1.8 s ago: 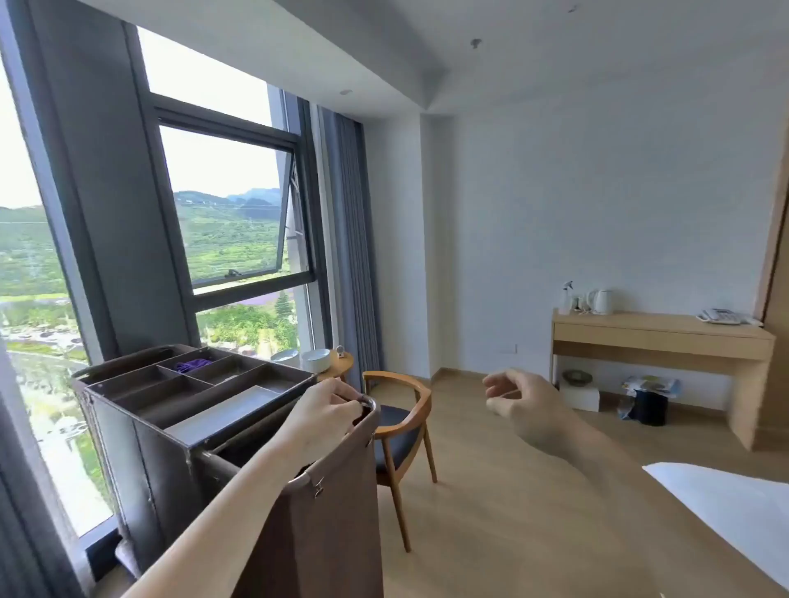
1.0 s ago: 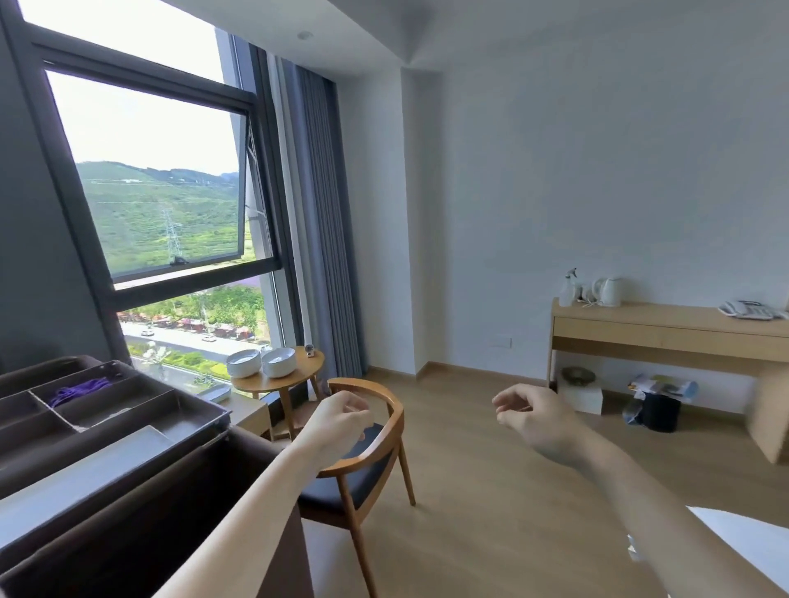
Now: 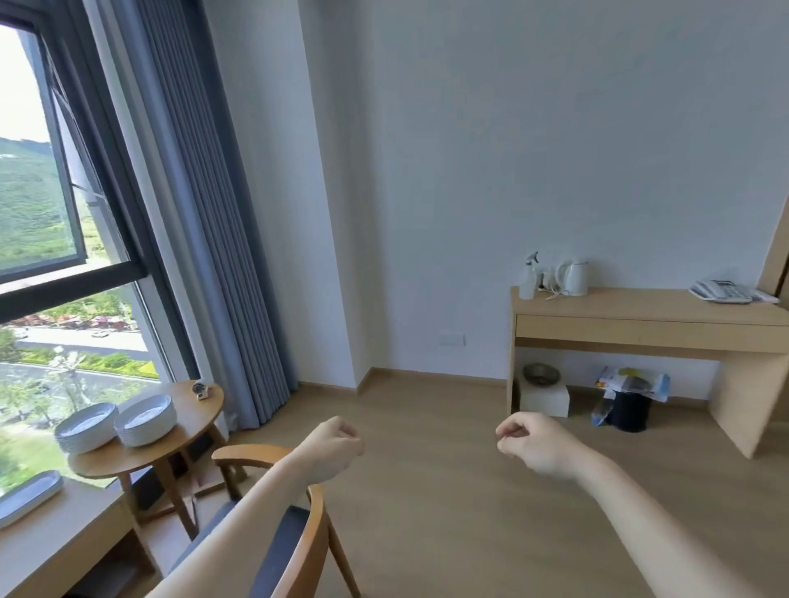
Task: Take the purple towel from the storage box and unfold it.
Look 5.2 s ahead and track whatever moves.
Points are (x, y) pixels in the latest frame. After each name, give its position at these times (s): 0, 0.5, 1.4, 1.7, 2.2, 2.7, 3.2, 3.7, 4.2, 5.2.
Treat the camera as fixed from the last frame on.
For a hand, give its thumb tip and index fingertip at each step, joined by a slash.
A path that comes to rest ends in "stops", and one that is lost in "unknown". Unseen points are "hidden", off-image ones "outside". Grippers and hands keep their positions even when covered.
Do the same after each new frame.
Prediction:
left hand: (360, 444)/(356, 434) (340, 373)/(340, 372) (334, 300)/(336, 299) (288, 286)/(289, 285) (227, 336)/(227, 336) (163, 368)/(164, 370) (109, 401)/(108, 403) (62, 463)/(63, 467) outside outside
right hand: (498, 443)/(496, 437) (425, 348)/(422, 348) (386, 287)/(385, 288) (330, 266)/(328, 266) (253, 310)/(252, 312) (181, 337)/(180, 339) (110, 380)/(111, 384) (70, 434)/(69, 443) outside outside

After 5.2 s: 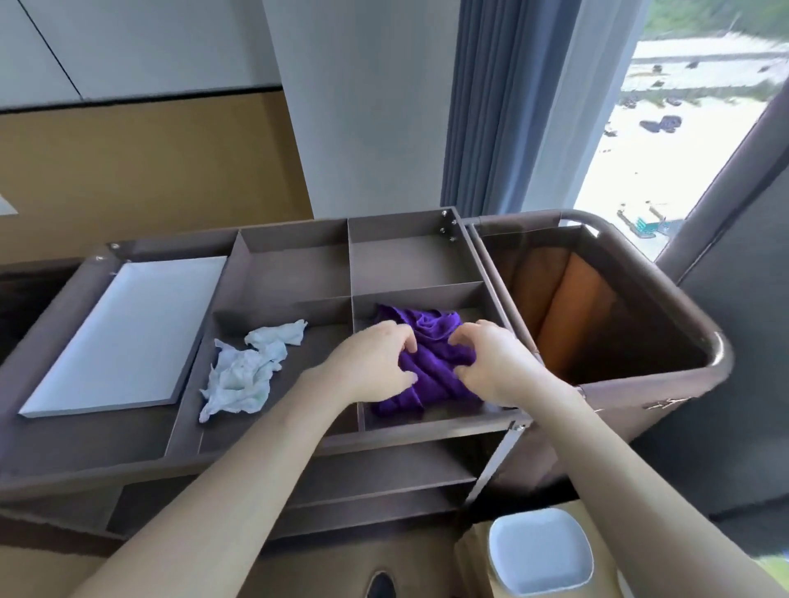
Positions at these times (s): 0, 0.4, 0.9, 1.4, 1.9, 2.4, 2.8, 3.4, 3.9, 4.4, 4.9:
purple towel: (425, 355) (420, 348) (470, 323) outside outside outside outside outside outside outside outside
left hand: (413, 373)/(413, 349) (410, 396)/(419, 359) (444, 276)/(440, 260) outside outside outside outside outside outside outside outside
right hand: (456, 368)/(447, 340) (447, 391)/(423, 350) (522, 279)/(508, 274) outside outside outside outside outside outside outside outside

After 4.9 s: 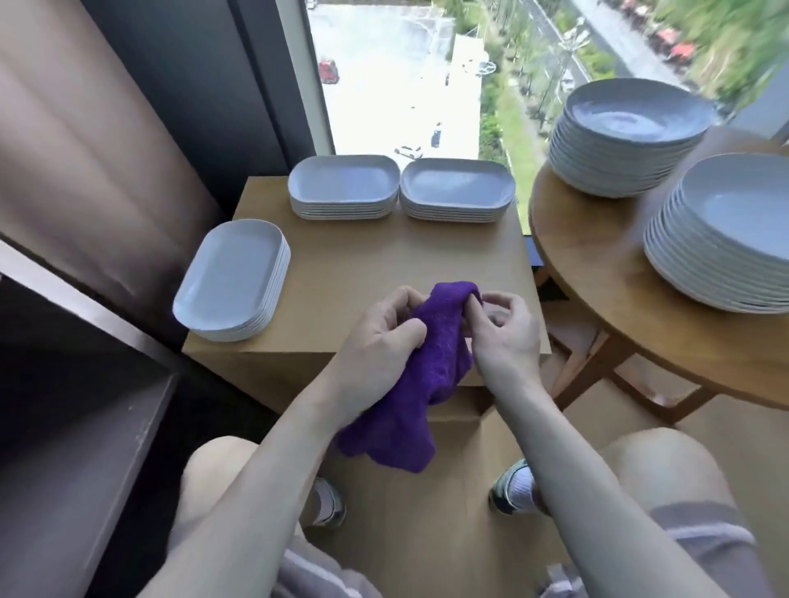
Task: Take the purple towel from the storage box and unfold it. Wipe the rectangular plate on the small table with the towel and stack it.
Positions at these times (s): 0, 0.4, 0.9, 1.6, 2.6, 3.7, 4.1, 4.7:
purple towel: (422, 376) (439, 368) (417, 336) (456, 296) (356, 323) (369, 387) (312, 388) (368, 315)
white rectangular plate: (228, 274) (228, 274) (228, 274) (228, 274) (223, 269) hidden hidden (320, 375)
left hand: (419, 337)/(429, 331) (491, 439)/(508, 423) (349, 333)/(357, 315) (302, 291)/(314, 276) (183, 303)/(184, 313) unknown
right hand: (463, 293)/(477, 298) (459, 356)/(454, 360) (435, 310)/(404, 303) (458, 237)/(454, 233) (353, 252)/(350, 257) (354, 434)/(353, 375) (322, 458)/(290, 414) (379, 363)/(349, 349)

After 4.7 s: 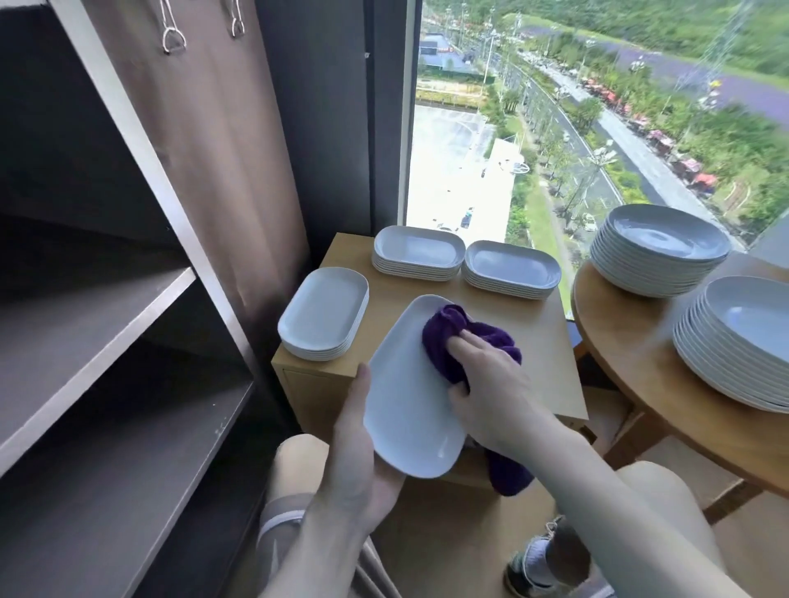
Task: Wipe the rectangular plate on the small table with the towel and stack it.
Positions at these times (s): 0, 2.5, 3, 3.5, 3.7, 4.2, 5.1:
purple towel: (462, 345) (439, 444) (440, 406) (488, 418) (527, 404) (559, 471) (536, 445)
white rectangular plate: (417, 386) hidden hidden (458, 417) (483, 440) (491, 359) (480, 336)
right hand: (465, 384)/(445, 369) (473, 490)/(413, 430) (465, 447)/(437, 432) (519, 461)/(479, 428) (545, 426)/(512, 396) (584, 472)/(545, 410) (558, 455)/(517, 400)

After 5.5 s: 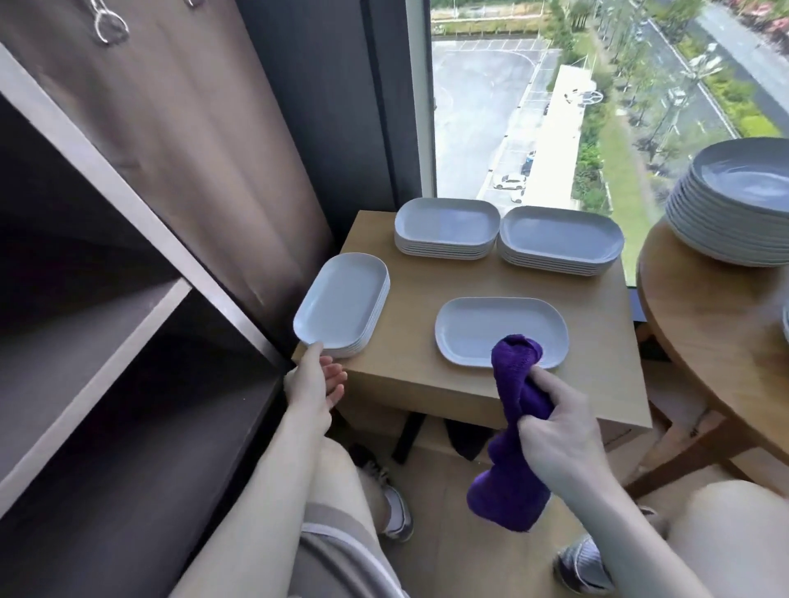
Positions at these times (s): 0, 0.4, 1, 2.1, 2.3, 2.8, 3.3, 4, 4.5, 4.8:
purple towel: (513, 434) (435, 392) (444, 421) (450, 394) (419, 404) (446, 444) (400, 425) (440, 371) (427, 421) (463, 366)
white rectangular plate: (340, 300) (338, 300) (337, 302) (410, 428) (432, 424) (410, 420) (429, 411) (412, 415) (381, 415) (421, 425)
left hand: (321, 344)/(331, 360) (318, 349)/(327, 351) (322, 350)/(326, 355) (351, 399)/(407, 387) (350, 394)/(406, 385) (325, 391)/(393, 381) (352, 391)/(411, 391) (350, 383)/(404, 370) (315, 382)/(373, 364) (357, 384)/(413, 375)
right hand: (540, 436)/(496, 387) (453, 387)/(423, 363) (465, 408)/(432, 385) (437, 450)/(435, 381) (413, 476)/(400, 400) (475, 509)/(425, 444) (387, 491)/(367, 445) (444, 411)/(423, 391) (453, 460)/(411, 425) (479, 406)/(445, 374)

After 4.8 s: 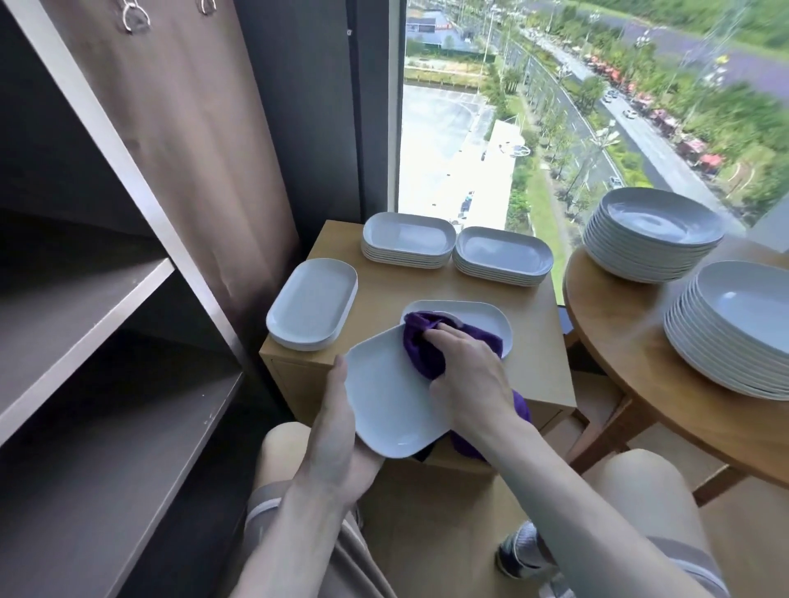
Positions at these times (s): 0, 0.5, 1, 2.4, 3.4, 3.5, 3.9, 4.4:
purple towel: (438, 343) (373, 418) (425, 347) (537, 424) (520, 437) (508, 433) (460, 436) (460, 447)
white rectangular plate: (407, 386) (388, 368) (396, 383) (459, 322) stops
left hand: (347, 354)/(394, 350) (321, 349)/(375, 351) (336, 357)/(385, 351) (403, 283)/(428, 304) (404, 328)/(396, 325) (373, 343)/(375, 345) (292, 327)/(301, 342) (293, 331)/(294, 332)
right hand: (451, 376)/(421, 351) (403, 461)/(368, 434) (418, 377)/(398, 357) (559, 425)/(534, 361) (539, 438)/(507, 381) (528, 432)/(495, 375) (484, 433)/(446, 379) (486, 445)/(445, 388)

